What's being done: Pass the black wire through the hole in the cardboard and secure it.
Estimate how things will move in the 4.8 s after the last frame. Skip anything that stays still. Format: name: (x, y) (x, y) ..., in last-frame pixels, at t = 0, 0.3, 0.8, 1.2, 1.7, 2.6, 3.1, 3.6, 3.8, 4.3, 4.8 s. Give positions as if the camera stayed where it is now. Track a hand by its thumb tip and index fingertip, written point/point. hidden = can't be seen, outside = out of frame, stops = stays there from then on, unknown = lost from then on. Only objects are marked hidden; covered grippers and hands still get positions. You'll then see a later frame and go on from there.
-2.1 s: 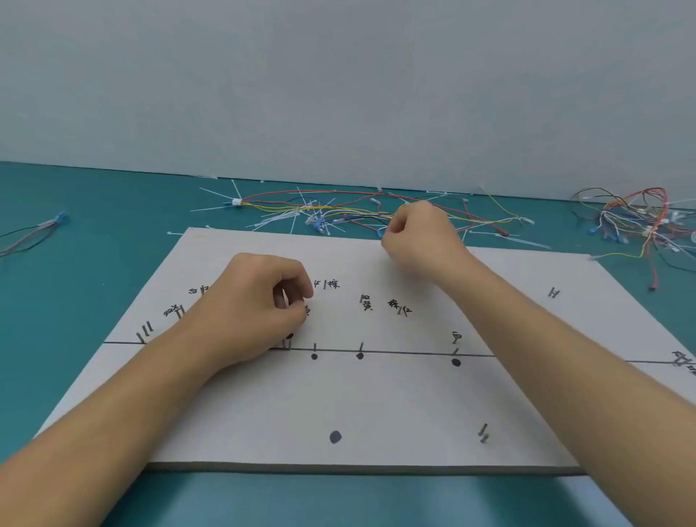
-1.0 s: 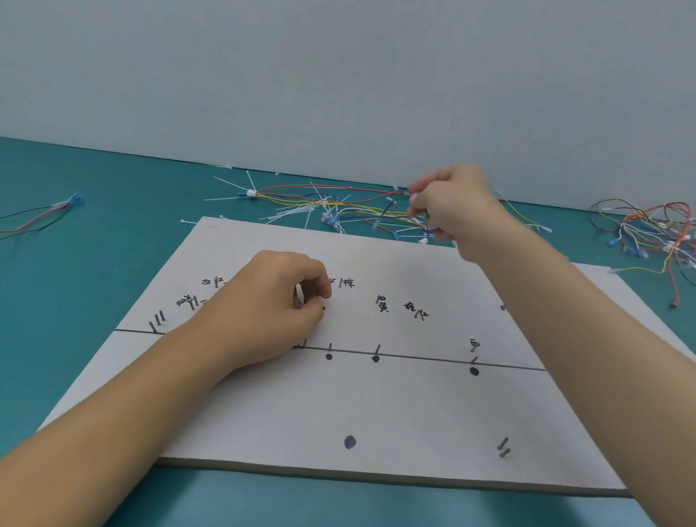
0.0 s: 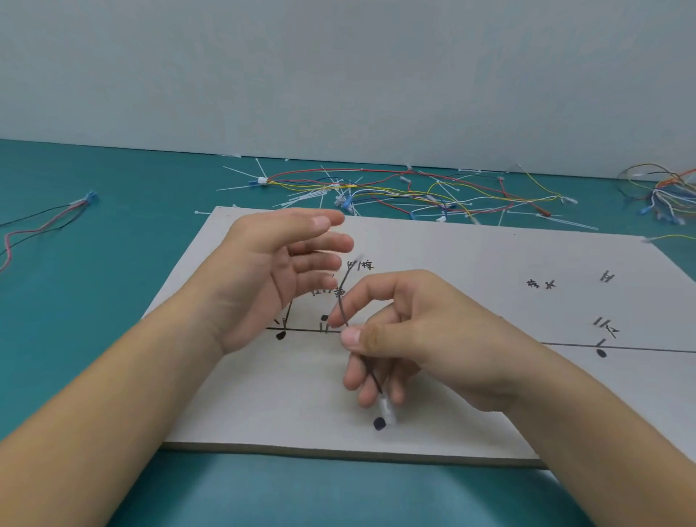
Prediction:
black wire with clear terminals: (350, 331) (359, 312) (371, 303) (357, 325) (341, 345) (309, 361) (313, 351) stops
left hand: (331, 234)/(341, 228) (300, 239)/(304, 232) (293, 243)/(299, 236) (325, 275)/(332, 276) (321, 280)/(336, 284) (334, 296)/(339, 278) (335, 297)/(338, 271) (327, 285)/(334, 265) (324, 274)/(331, 265) (298, 285)/(340, 278) (286, 277)/(336, 280)
right hand: (347, 330)/(341, 326) (358, 317)/(348, 312) (370, 302)/(354, 276) (356, 324)/(338, 288) (339, 352)/(326, 302) (315, 388)/(305, 354) (330, 358)/(320, 352) (333, 359)/(322, 352) (336, 357)/(323, 351) (334, 357)/(325, 353) (333, 363)/(323, 357)

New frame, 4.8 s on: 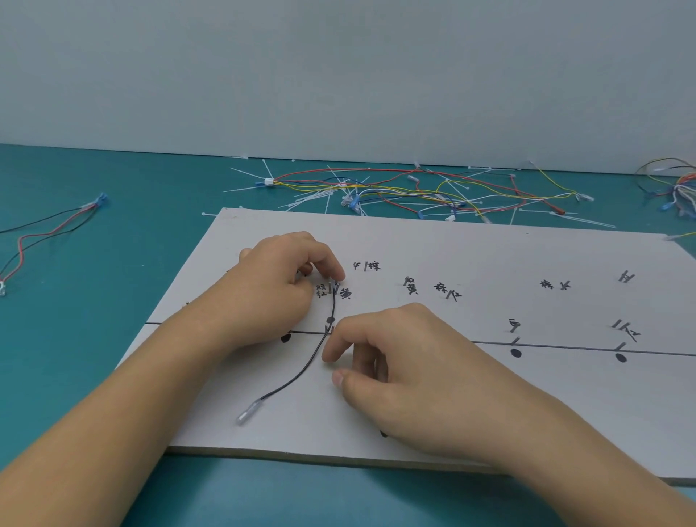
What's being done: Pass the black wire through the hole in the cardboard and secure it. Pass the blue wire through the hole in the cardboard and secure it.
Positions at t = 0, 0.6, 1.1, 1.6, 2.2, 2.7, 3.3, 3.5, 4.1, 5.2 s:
blue two-strand wire with white plug: hidden hidden hidden hidden (431, 184) (471, 131) (401, 198) (409, 208) (546, 268) (443, 414)
left hand: (291, 278)/(342, 281) (313, 277)/(342, 279) (309, 277)/(341, 278) (300, 278)/(340, 280) (299, 278)/(338, 280) (306, 276)/(337, 280) (343, 276)/(371, 211) (365, 263)/(386, 256) (329, 276)/(335, 284) (326, 282)/(328, 291)
right hand: (338, 367)/(327, 360) (335, 374)/(326, 363) (334, 363)/(325, 358) (459, 193)/(463, 201) (469, 169)/(478, 174) (532, 142)/(547, 133) (491, 167)/(479, 159) (506, 149)/(486, 153) (492, 147)/(480, 183) (374, 310)/(387, 322)

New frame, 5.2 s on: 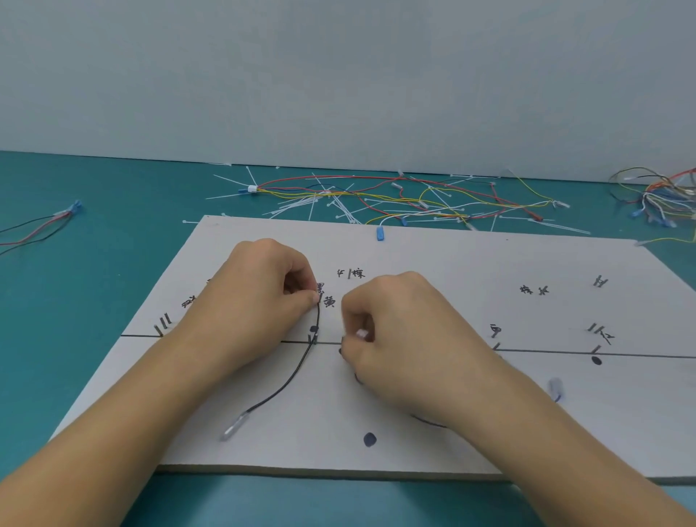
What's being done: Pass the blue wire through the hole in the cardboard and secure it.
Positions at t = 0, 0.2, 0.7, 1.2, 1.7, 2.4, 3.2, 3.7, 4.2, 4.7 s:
black wire with clear terminals: (300, 364) (301, 364) (298, 369) (332, 367) (330, 362) stops
blue two-strand wire with white plug: (426, 422) (419, 394) (539, 400) (416, 398) (386, 336) (372, 343) (371, 350) (380, 366) (346, 367) (346, 297)
white marked cardboard board: (424, 344) (424, 344) (424, 344) (454, 348) stops
left hand: (309, 290)/(311, 300) (310, 291)/(312, 299) (309, 293)/(313, 302) (347, 296)/(346, 298) (373, 259)/(387, 297) (369, 275)/(400, 294) (371, 294)/(394, 308) (390, 303)/(400, 320) (403, 309)/(412, 331) (385, 294)/(365, 287)
right hand: (357, 319)/(370, 330) (358, 313)/(368, 323) (330, 332)/(347, 335) (359, 328)/(368, 331) (386, 237)/(401, 229) (394, 251)/(380, 220) (404, 257)/(388, 233) (404, 277)/(390, 227) (389, 275)/(408, 234) (392, 283)/(391, 236)

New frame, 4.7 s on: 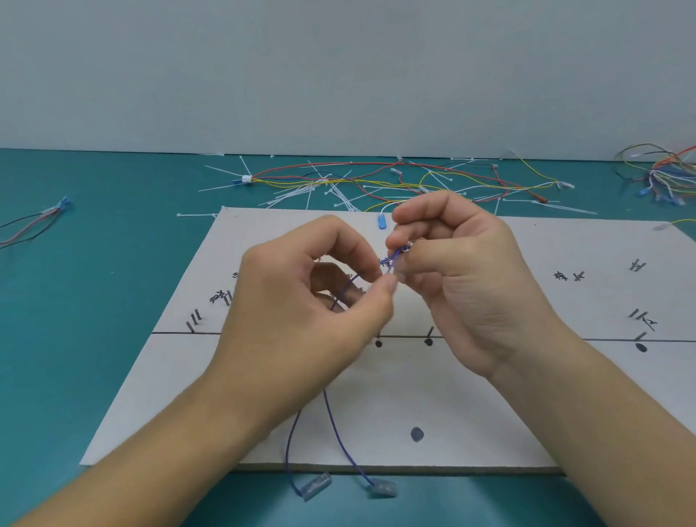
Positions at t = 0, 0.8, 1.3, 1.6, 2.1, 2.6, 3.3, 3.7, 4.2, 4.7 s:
blue two-strand wire with white plug: (348, 288) (374, 349) (335, 333) (324, 300) (337, 240) (343, 247) (327, 205) (322, 223) (318, 251) (322, 255)
left hand: (389, 284)/(368, 277) (369, 281)/(382, 275) (334, 263)/(338, 262) (323, 265)/(324, 264) (307, 237)/(307, 244) (325, 235)/(340, 249) (300, 217)/(329, 222) (289, 224)/(316, 231) (286, 240)/(307, 264) (305, 288)/(306, 337)
right hand: (396, 272)/(393, 223) (394, 264)/(394, 227) (349, 244)/(395, 269) (298, 323)/(345, 341) (376, 263)/(386, 269) (362, 276)/(366, 290) (384, 251)/(383, 253) (377, 264)/(368, 257) (384, 279)/(356, 269) (409, 256)/(386, 225)

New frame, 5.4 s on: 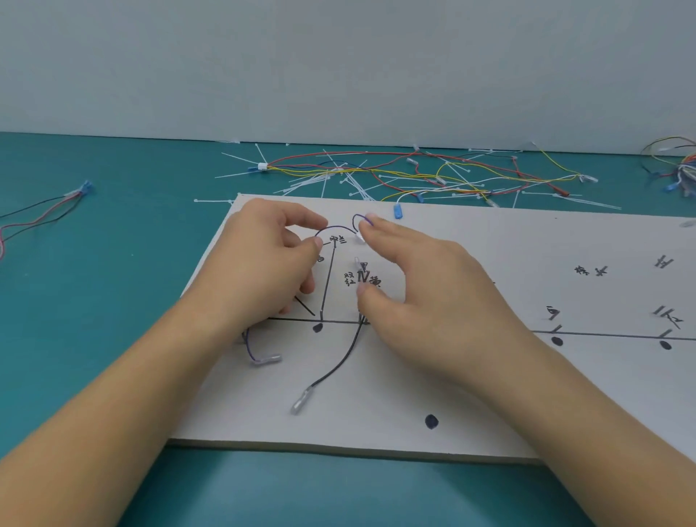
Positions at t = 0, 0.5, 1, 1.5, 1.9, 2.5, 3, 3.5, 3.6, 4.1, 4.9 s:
blue two-strand wire with white plug: (339, 227) (337, 249) (338, 251) (343, 261) (343, 259) (346, 278) (331, 290) (328, 303) (329, 308) (329, 309) (334, 281)
left hand: (313, 232)/(328, 223) (294, 253)/(318, 253) (286, 256)/(309, 263) (305, 270)/(331, 256) (311, 274)/(340, 262) (301, 271)/(334, 271) (305, 299)/(308, 313) (318, 317)/(313, 337) (315, 326)/(313, 347) (315, 342)/(305, 353) (321, 328)/(315, 336)
right hand: (364, 280)/(357, 215) (353, 290)/(338, 264) (373, 280)/(351, 278) (384, 283)/(360, 284) (387, 284)/(373, 298) (385, 304)/(363, 317) (352, 329)/(341, 320) (333, 351)/(338, 351) (333, 357)/(338, 364) (346, 308)/(326, 309) (351, 311)/(332, 311)

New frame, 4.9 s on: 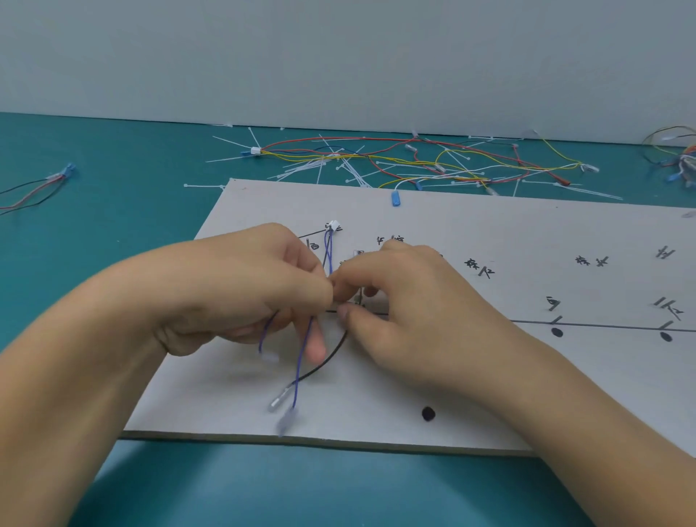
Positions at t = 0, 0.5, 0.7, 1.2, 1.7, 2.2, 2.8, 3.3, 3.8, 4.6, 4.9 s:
blue two-strand wire with white plug: (329, 269) (312, 300) (309, 302) (311, 303) (311, 306) stops
left hand: (315, 318)/(309, 326) (292, 312)/(281, 331) (274, 303)/(259, 327) (245, 275)/(216, 295) (242, 251)/(224, 268) (234, 262)/(231, 246) (226, 273)/(228, 263) (232, 276)/(238, 260) (223, 266)/(250, 249) (296, 249)/(343, 256) (300, 258)/(340, 256)
right hand: (347, 301)/(328, 300) (358, 296)/(312, 292) (367, 300)/(318, 307) (362, 303)/(323, 313) (355, 305)/(317, 310) (349, 311)/(321, 313) (349, 311)/(321, 311) (347, 314)/(323, 313) (343, 310)/(330, 316) (341, 317)/(322, 309) (353, 308)/(323, 311)

